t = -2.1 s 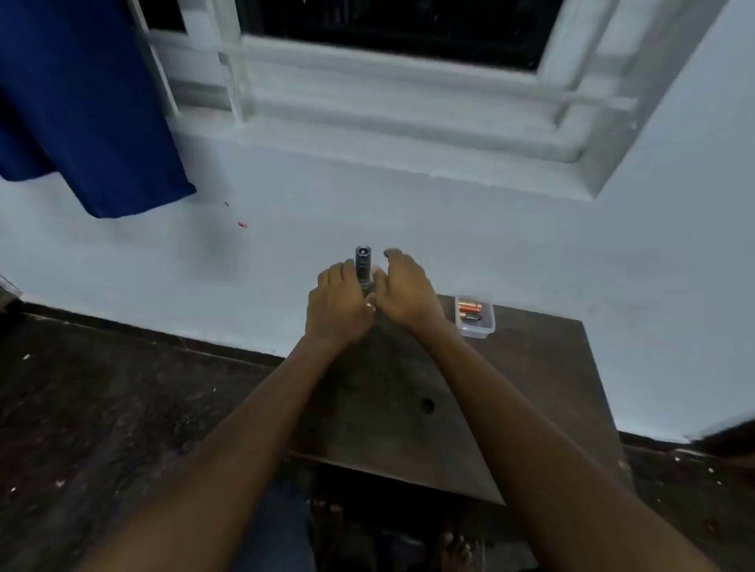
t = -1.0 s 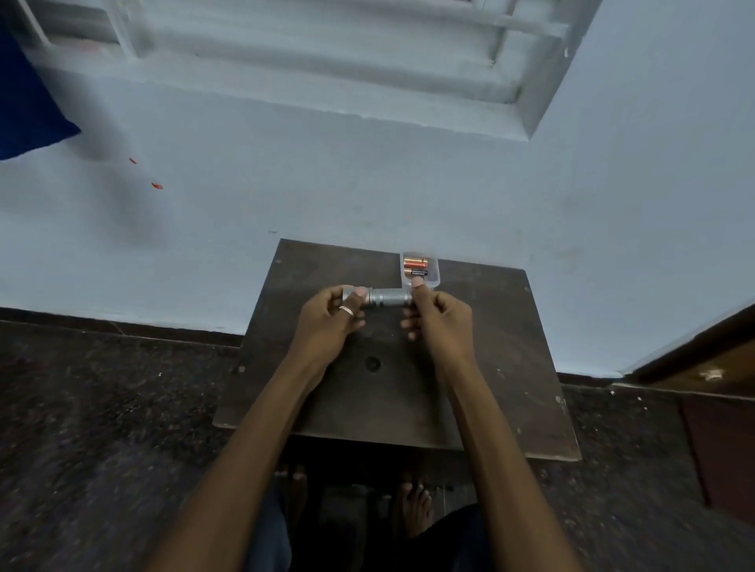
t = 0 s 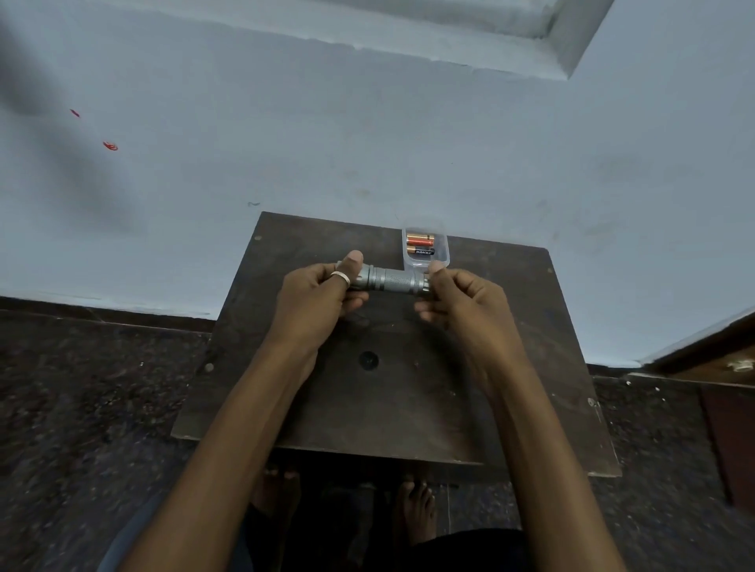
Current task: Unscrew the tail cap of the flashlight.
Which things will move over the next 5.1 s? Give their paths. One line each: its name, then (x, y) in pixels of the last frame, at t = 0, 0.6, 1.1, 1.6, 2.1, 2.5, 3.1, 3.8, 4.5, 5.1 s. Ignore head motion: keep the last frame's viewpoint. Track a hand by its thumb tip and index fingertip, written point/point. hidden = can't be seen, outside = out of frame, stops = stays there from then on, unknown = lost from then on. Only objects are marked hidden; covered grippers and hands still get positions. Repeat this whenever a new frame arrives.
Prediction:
left hand: (355, 250)/(361, 271) (352, 251)/(361, 271) (351, 250)/(360, 270) (348, 249)/(357, 269) (347, 249)/(357, 269) (347, 250)/(357, 267) (348, 249)/(358, 267) (345, 248)/(355, 266) (339, 246)/(351, 264) (339, 247)/(349, 264)
right hand: (433, 267)/(418, 282) (431, 266)/(418, 280) (424, 283)/(423, 267) (423, 295)/(420, 271) (423, 275)/(415, 282) (425, 268)/(415, 281) (423, 266)/(414, 291) (420, 273)/(413, 283) (414, 291)/(411, 268) (415, 294)/(414, 268)

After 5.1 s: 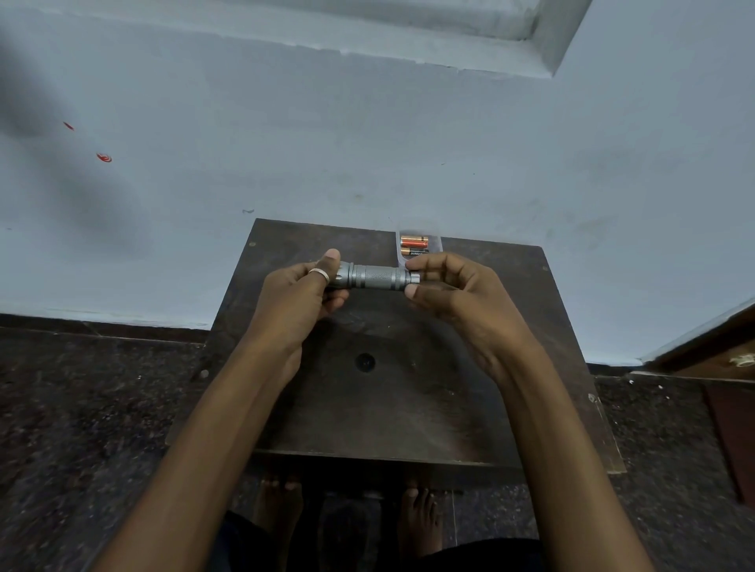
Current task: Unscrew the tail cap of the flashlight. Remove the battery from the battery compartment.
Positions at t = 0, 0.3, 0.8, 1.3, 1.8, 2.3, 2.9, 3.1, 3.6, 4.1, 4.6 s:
silver flashlight body: (366, 276) (363, 272) (360, 270) (369, 252) (375, 241) (382, 258) (336, 259) (330, 270) stops
flashlight tail cap: (413, 278) (422, 288) (415, 309) stops
black battery holder: hidden hidden hidden hidden (421, 267) (434, 254) (450, 237) (444, 239) (433, 248) (420, 276) (403, 276)
grey battery with orange end: hidden hidden hidden hidden hidden hidden (450, 230) (445, 232) (432, 242) (420, 276) (404, 276)
yellow and silver battery: hidden hidden hidden hidden hidden hidden (449, 245) (443, 247) (434, 256) hidden hidden
left hand: (333, 249)/(343, 266) (329, 247)/(341, 265) (325, 245)/(336, 262) (338, 229)/(339, 228) (356, 227)/(346, 197) (366, 277)/(362, 235) (348, 282)/(328, 268) (348, 288)/(324, 277) (351, 317)/(307, 303) (390, 262)/(413, 282) (394, 274)/(409, 277)
right hand: (410, 294)/(408, 268) (415, 301)/(424, 276) (404, 323)/(411, 299) (422, 248)/(401, 261) (421, 254)/(409, 256) (425, 251)/(414, 250) (472, 230)/(464, 234) (467, 232)/(457, 236) (453, 239)/(445, 244) (438, 258)/(435, 259) (423, 267)/(424, 248)

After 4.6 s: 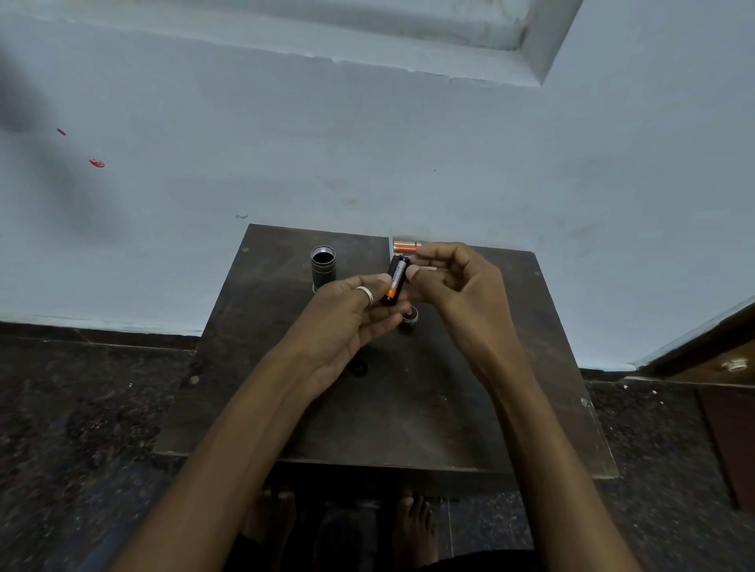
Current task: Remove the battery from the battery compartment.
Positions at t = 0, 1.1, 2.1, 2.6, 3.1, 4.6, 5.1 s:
grey battery with orange end: (396, 281) (396, 281) (433, 275) (436, 307) (420, 318) stops
left hand: (386, 278)/(401, 282) (387, 280)/(398, 289) (380, 275)/(394, 288) (378, 275)/(392, 290) (373, 278)/(392, 290) (380, 280)/(400, 292) (383, 282)/(402, 301)
right hand: (415, 271)/(416, 253) (394, 295)/(405, 252) (451, 258)/(441, 269) (433, 308)/(444, 318) (430, 279)/(428, 294) (384, 295)/(395, 269) (387, 305)/(399, 267)

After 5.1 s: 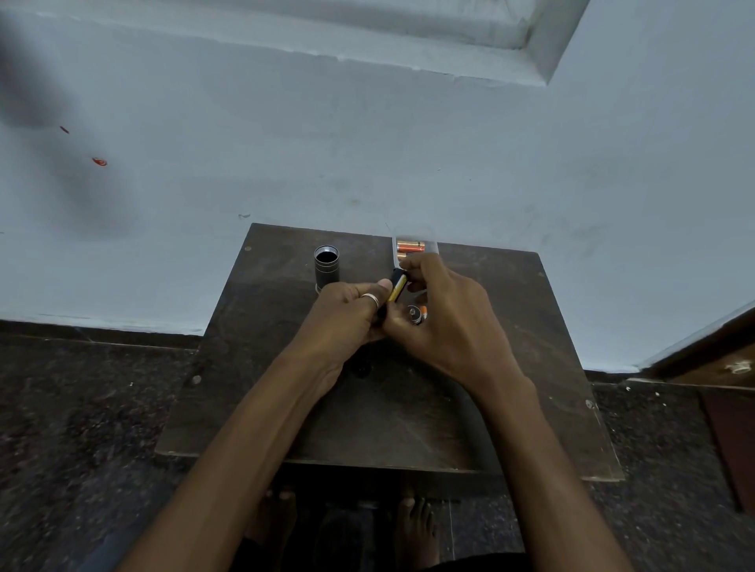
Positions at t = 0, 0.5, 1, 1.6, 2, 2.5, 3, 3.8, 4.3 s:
yellow and silver battery: (398, 288) (389, 292) (432, 262) (433, 300) (434, 320) stops
copper and black battery: hidden hidden (390, 294) (390, 292) (389, 292) (393, 289) (397, 286) (420, 271) (450, 308)
left hand: (386, 282)/(405, 301) (380, 280)/(403, 297) (383, 281)/(399, 296) (382, 281)/(399, 293) (380, 280)/(397, 292) (383, 271)/(403, 284) (384, 278)/(402, 290) (383, 277)/(404, 290) (382, 279)/(397, 287)
right hand: (390, 305)/(403, 267) (386, 306)/(386, 269) (449, 246)/(433, 260) (444, 295)/(458, 307) (454, 277)/(453, 299) (387, 306)/(404, 260) (383, 308)/(406, 267) (426, 265)/(443, 244) (449, 307)/(452, 297)

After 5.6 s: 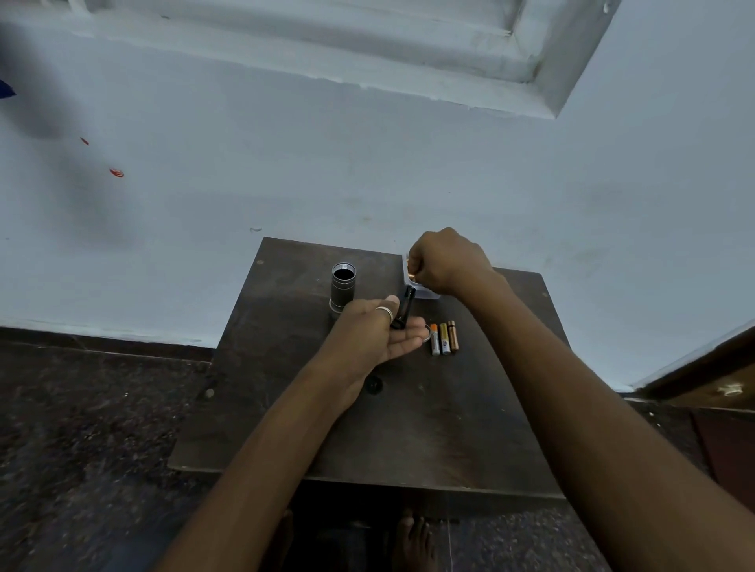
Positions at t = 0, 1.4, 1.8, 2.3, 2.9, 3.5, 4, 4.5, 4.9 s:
black battery holder: (403, 307) (403, 296) (403, 289) (406, 293) (407, 295) (397, 304) stops
red battery: (419, 267) (419, 267) (419, 267) (419, 267) (419, 267) (419, 267) (427, 250) (436, 230) (407, 292)
left hand: (394, 300)/(404, 304) (396, 299)/(415, 302) (407, 292)/(416, 297) (404, 293)/(422, 299) (404, 294)/(419, 295) (391, 299)/(401, 300) (393, 302)/(403, 301) (391, 302)/(404, 300) (391, 302)/(412, 306)
right hand: (424, 268)/(414, 265) (404, 305)/(413, 275) (403, 317)/(412, 274) (400, 319)/(413, 266) (404, 321)/(412, 266) (439, 260)/(427, 252) (420, 265)/(415, 260) (441, 234)/(433, 223) (417, 287)/(420, 277)

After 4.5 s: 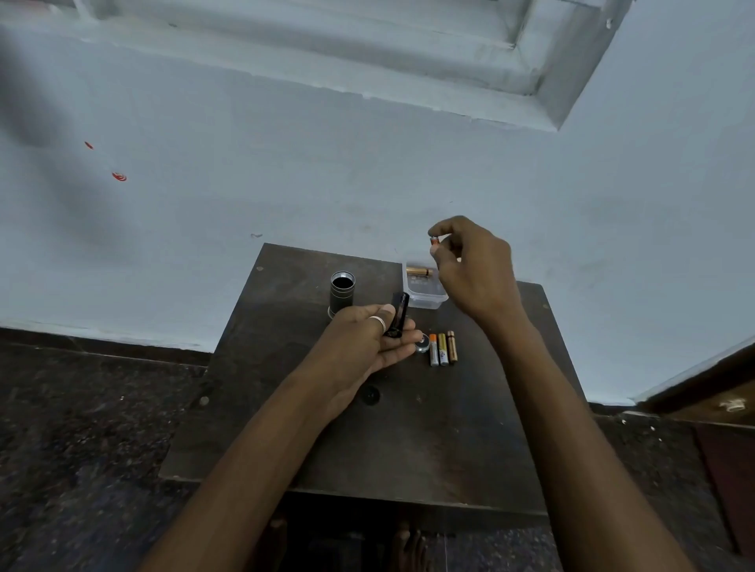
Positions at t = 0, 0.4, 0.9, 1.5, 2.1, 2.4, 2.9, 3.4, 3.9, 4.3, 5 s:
red battery: (436, 241) (406, 303) (404, 308) (408, 302) (411, 313) (404, 312) (406, 311) (405, 310) (405, 311) hidden hidden
gold battery: (419, 271) (419, 271) (419, 271) (419, 271) (419, 271) (419, 271) (419, 271) (429, 279) (439, 287) (406, 307) (404, 311)
left hand: (390, 312)/(403, 310) (390, 311)/(411, 316) (389, 305)/(405, 308) (404, 307)/(416, 320) (395, 309)/(413, 310) (391, 310)/(409, 313) (390, 311)/(404, 311) (392, 313)/(406, 310) (392, 312)/(407, 314) (394, 314)/(416, 312) (393, 311)/(408, 310)
right hand: (442, 244)/(434, 233) (416, 297)/(419, 287) (398, 324)/(413, 277) (393, 336)/(412, 276) (404, 334)/(421, 268) (413, 307)/(421, 281) (431, 271)/(423, 264) (422, 273)/(420, 267) (441, 291)/(434, 280) (408, 314)/(406, 311) (397, 332)/(418, 277)

